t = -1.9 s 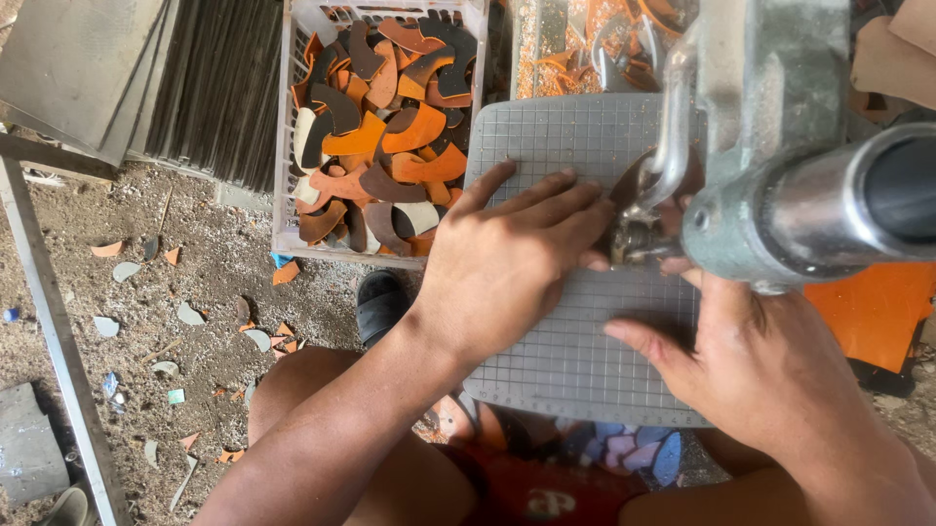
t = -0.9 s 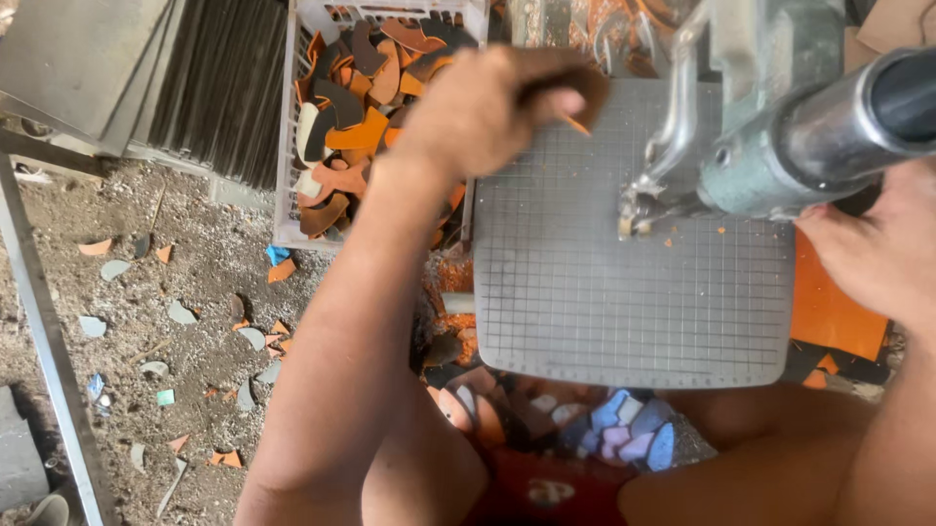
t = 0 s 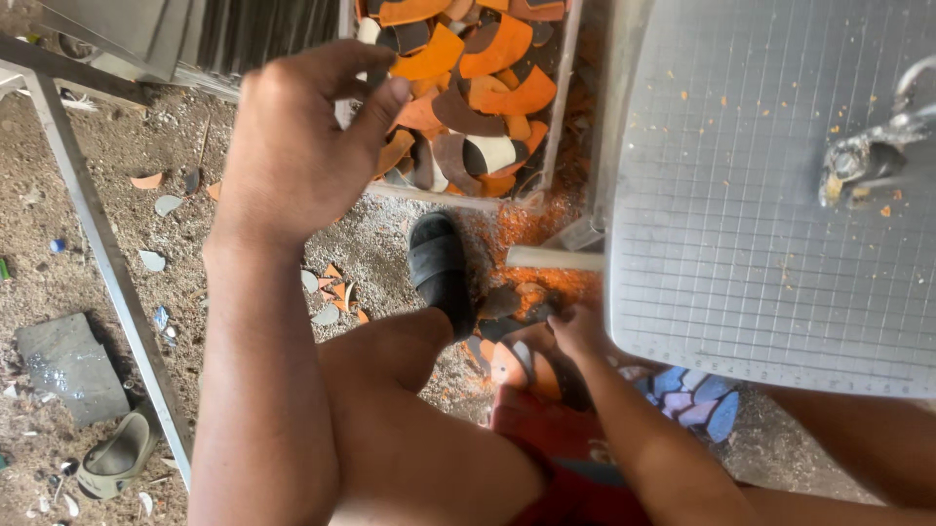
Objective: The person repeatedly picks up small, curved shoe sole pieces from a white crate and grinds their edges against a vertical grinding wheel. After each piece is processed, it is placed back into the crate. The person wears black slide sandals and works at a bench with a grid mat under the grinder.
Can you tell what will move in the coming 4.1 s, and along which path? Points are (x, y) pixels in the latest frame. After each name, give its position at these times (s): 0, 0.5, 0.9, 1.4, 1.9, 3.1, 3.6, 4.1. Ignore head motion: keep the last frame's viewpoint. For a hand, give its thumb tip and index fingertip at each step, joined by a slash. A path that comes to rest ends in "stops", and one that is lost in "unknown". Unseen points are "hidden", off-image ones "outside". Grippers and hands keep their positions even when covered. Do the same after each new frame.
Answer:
black curved sole piece: hidden hidden (662, 448) (804, 249) (812, 248) (804, 247) (806, 237) (797, 220)
left hand: (394, 76)/(383, 38) (456, 92)/(439, 64) (573, 115)/(550, 77) (739, 306)/(743, 250) (774, 289)/(757, 223) (773, 270)/(733, 226) (753, 257)/(722, 212) (746, 199)/(735, 176)
right hand: (549, 314)/(564, 315) (556, 320)/(567, 316) (724, 458)/(705, 425) (834, 341)/(822, 276) (890, 314)/(840, 285) (865, 309)/(833, 278) (857, 311)/(841, 273) (826, 301)/(832, 258)

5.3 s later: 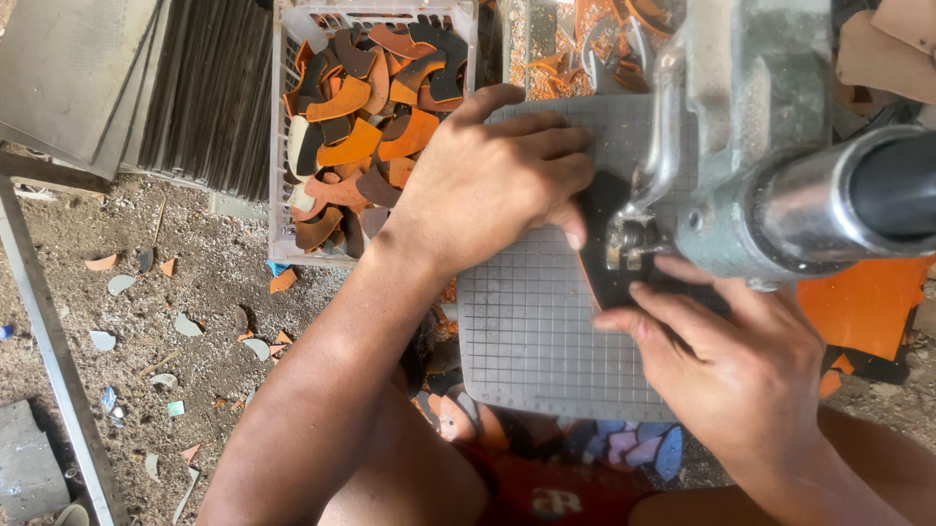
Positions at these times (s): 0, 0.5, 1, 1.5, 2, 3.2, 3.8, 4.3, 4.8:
black curved sole piece: (607, 241) (613, 228) (605, 213) (624, 206) (632, 196) hidden (358, 119) stops
reddish-brown curved sole piece: hidden hidden hidden hidden hidden hidden hidden outside (599, 336)
left hand: (581, 240)/(577, 173) (585, 226)/(578, 160) (621, 304)/(574, 254) (614, 286)/(584, 250) (604, 274)/(592, 233) (376, 195)/(363, 146) (372, 277)/(363, 224) (453, 286)/(442, 242) (595, 416)/(565, 326)
right hand: (625, 320)/(642, 286) (609, 317)/(641, 283) (669, 260)/(668, 237) (674, 243)/(694, 216) (670, 251)/(713, 222) (589, 342)/(596, 319) (530, 401)/(549, 394) outside/(594, 510) (664, 398)/(643, 347)

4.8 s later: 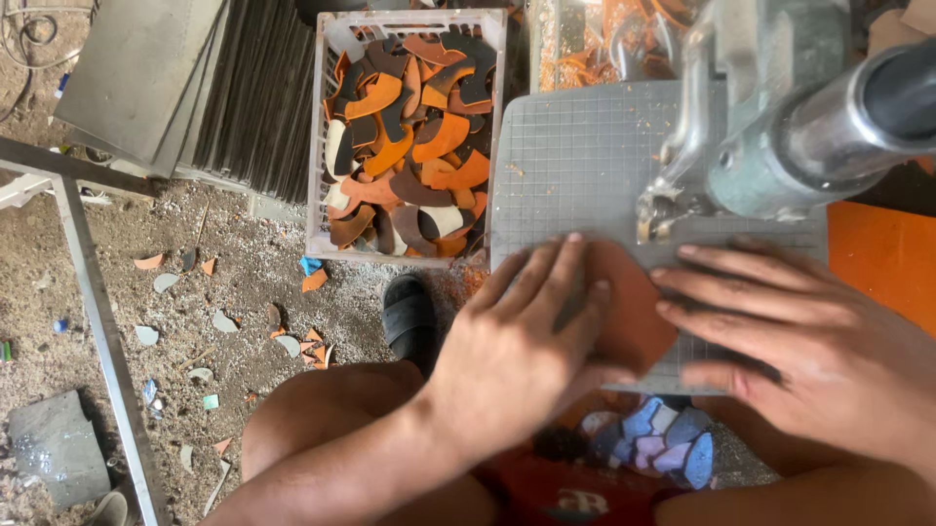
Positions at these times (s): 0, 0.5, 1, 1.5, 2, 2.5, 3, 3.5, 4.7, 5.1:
reddish-brown curved sole piece: (626, 307) (651, 300) (665, 300) (664, 296) (651, 290) (656, 285) (656, 286) (643, 274) (637, 247) (633, 229)
left hand: (621, 379)/(592, 292) (689, 354)/(616, 270) (715, 348)/(636, 272) (698, 335)/(635, 260) (679, 340)/(610, 249) (682, 348)/(619, 261) (693, 345)/(622, 266) (653, 335)/(610, 231) (617, 291)/(613, 188) (623, 265)/(600, 219)
right hand: (690, 371)/(669, 321) (709, 359)/(692, 295) (739, 320)/(715, 298) (733, 323)/(719, 294) (690, 333)/(697, 297) (723, 313)/(710, 290) (719, 303)/(710, 268) (674, 318)/(713, 265) (640, 295)/(691, 238) (649, 295)/(698, 223)

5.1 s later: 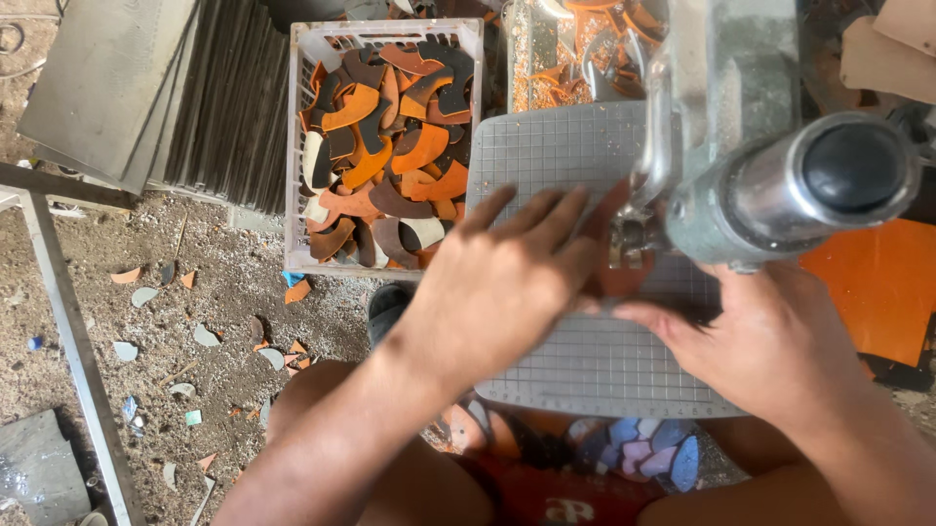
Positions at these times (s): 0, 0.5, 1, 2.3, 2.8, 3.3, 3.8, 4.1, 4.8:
reddish-brown curved sole piece: (617, 245) (618, 238) (619, 219) (628, 144) (537, 146) (464, 147) (403, 149) stops
orange curved sole piece: hidden hidden hidden hidden hidden hidden (551, 476) (692, 343) (643, 351)
left hand: (604, 291)/(580, 244) (587, 292)/(580, 249) (575, 265)/(590, 233) (591, 188)/(597, 170) (317, 201)/(289, 177) (313, 227)/(295, 213) (356, 227)/(338, 213) (427, 218)/(413, 184) (583, 369)/(563, 341)
right hand: (631, 317)/(678, 246) (652, 315)/(688, 263) (645, 304)/(681, 270) (665, 265)/(678, 268) unknown

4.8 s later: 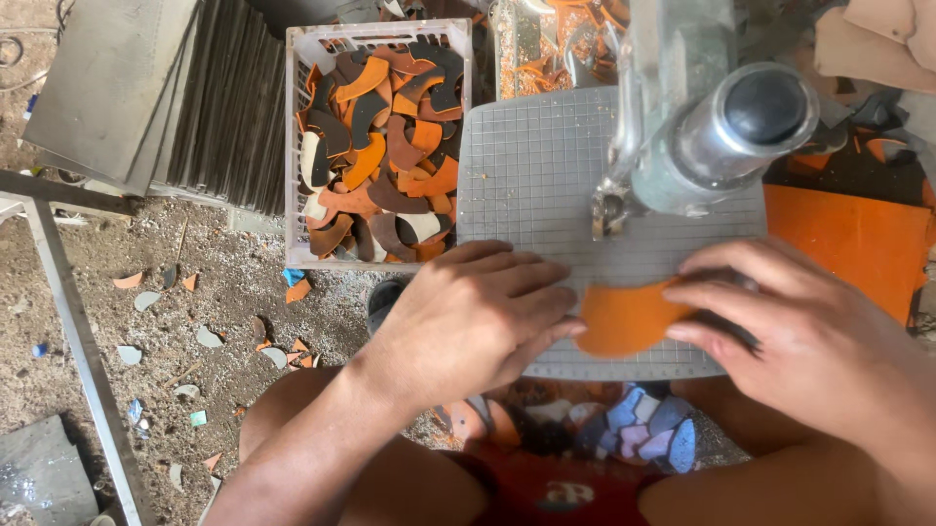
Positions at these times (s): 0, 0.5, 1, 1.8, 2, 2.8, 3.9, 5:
orange curved sole piece: (632, 317) (634, 292) (622, 288) (613, 283) (608, 279) (601, 261) (591, 243) (585, 228)
left hand: (575, 331)/(555, 307) (578, 314)/(572, 292) (585, 317)/(562, 281) (580, 304)/(556, 273) (576, 298)/(552, 265) (569, 279)/(549, 239) (560, 251)/(541, 201) (577, 284)/(546, 227)
right hand: (681, 343)/(674, 302) (702, 346)/(675, 320) (685, 341)/(659, 305) (685, 336)/(657, 305) (677, 330)/(654, 303) (642, 326)/(640, 296) (636, 302)/(629, 270) (622, 316)/(631, 252)

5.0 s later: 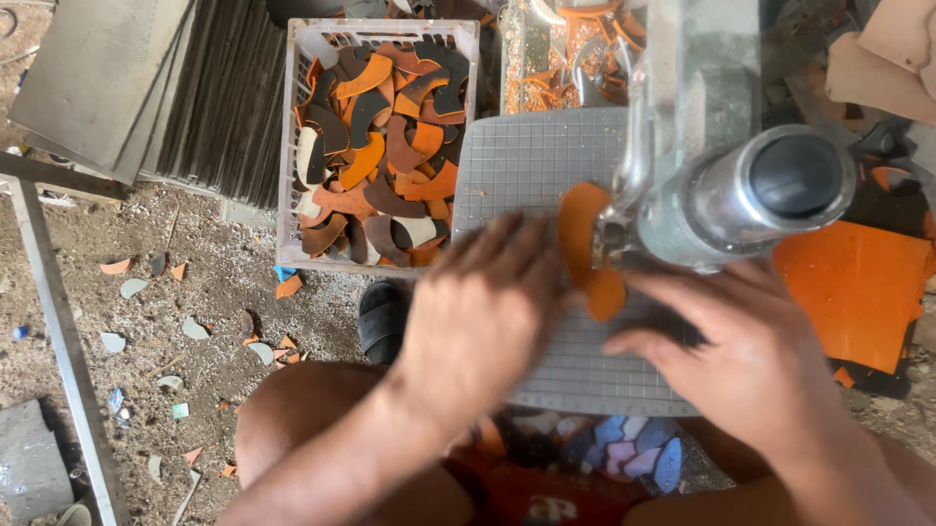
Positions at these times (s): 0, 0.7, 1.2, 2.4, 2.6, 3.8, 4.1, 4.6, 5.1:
orange curved sole piece: (589, 248) (593, 236) (601, 227) (633, 199) (632, 196) (414, 158) stops
off-white curved sole piece: hidden hidden hidden hidden hidden hidden hidden (542, 430) (612, 333)
left hand: (577, 302)/(549, 242) (615, 312)/(562, 236) (608, 306)/(565, 226) (589, 281)/(605, 196) (590, 278)/(608, 193) (385, 213)/(378, 175) (385, 251)/(375, 213) (393, 276)/(383, 236) (553, 375)/(554, 328)
right hand: (620, 336)/(634, 273) (652, 314)/(642, 262) (651, 304)/(641, 258) (625, 296)/(641, 254) (627, 298)/(639, 251) (698, 300)/(698, 291) (557, 402)/(553, 379) (564, 442)/(548, 422) (658, 377)/(645, 321)

